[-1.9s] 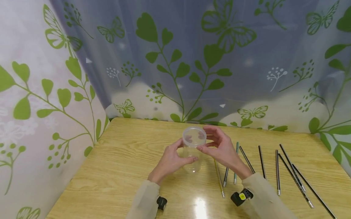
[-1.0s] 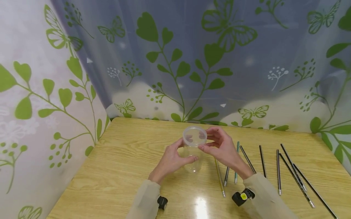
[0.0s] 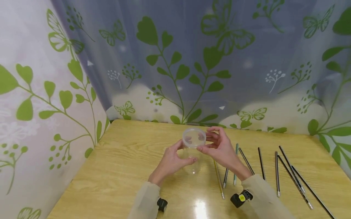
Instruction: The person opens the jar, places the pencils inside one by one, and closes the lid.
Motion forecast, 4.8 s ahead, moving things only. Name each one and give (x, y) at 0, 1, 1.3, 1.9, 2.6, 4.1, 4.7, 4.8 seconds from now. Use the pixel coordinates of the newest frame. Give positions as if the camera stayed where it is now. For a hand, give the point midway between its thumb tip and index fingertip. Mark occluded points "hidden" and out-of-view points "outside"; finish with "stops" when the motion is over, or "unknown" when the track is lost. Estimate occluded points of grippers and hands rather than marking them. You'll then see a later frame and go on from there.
round clear plastic lid: (194, 138) (194, 138) (194, 138) (194, 137) (194, 138) (213, 128) (223, 140) (224, 142)
right hand: (202, 138) (199, 137) (196, 137) (198, 137) (195, 136) (213, 128) (222, 137) (222, 139)

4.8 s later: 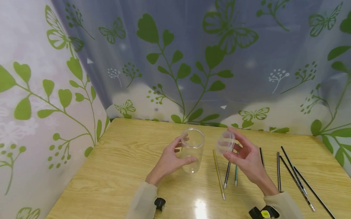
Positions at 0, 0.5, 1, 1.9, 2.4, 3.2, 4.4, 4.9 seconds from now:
round clear plastic lid: (226, 143) (224, 155) (215, 171) (200, 194) (200, 196) stops
right hand: (224, 139) (221, 152) (211, 166) (195, 189) (194, 192) (209, 178) (219, 181) (219, 175)

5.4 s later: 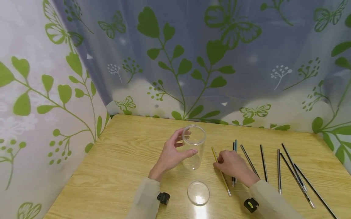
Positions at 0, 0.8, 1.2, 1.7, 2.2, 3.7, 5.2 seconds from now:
yellow pencil: (221, 171) (222, 169) (228, 157) (236, 139) (237, 127) (208, 118) (192, 146)
right hand: (215, 162) (216, 156) (223, 145) (233, 134) (233, 125) (208, 116) (219, 130)

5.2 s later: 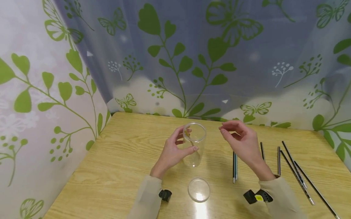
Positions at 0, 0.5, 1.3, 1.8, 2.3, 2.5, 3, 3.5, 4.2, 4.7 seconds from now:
black and silver striped pencil: (255, 168) (255, 168) (255, 168) (255, 168) (253, 166) (253, 167) (250, 161) (250, 152) (253, 134) (249, 117)
right hand: (220, 128) (231, 137) (239, 145) (244, 152) (245, 157) (245, 157) (243, 149) (245, 140) (251, 127) (247, 114)

